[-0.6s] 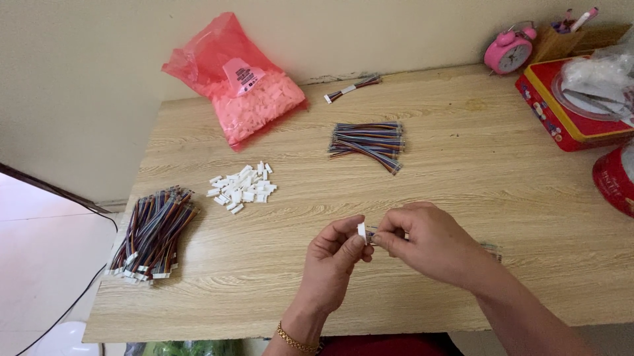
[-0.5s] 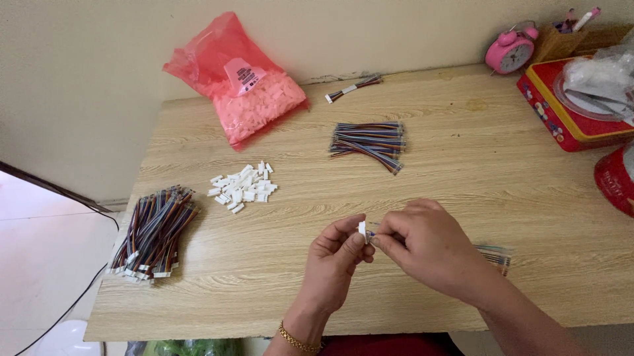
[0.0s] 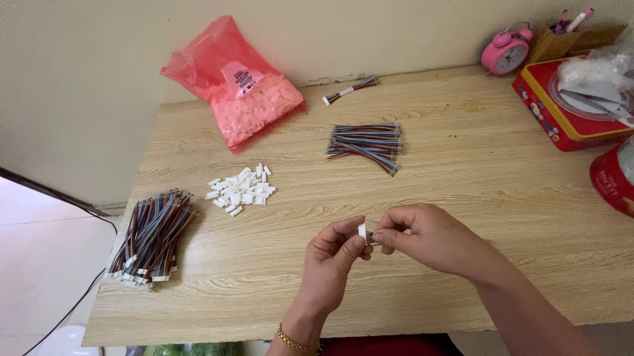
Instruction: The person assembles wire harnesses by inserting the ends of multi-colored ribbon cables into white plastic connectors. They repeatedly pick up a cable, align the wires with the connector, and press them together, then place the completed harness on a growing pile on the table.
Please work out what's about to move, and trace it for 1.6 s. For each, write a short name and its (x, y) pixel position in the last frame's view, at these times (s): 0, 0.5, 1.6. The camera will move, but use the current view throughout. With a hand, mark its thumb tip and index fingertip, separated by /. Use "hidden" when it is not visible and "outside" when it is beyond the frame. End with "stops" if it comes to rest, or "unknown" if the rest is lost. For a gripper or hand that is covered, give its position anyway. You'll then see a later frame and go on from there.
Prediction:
right hand: (376, 237)/(378, 240) (372, 238)/(375, 238) (364, 243)/(375, 247)

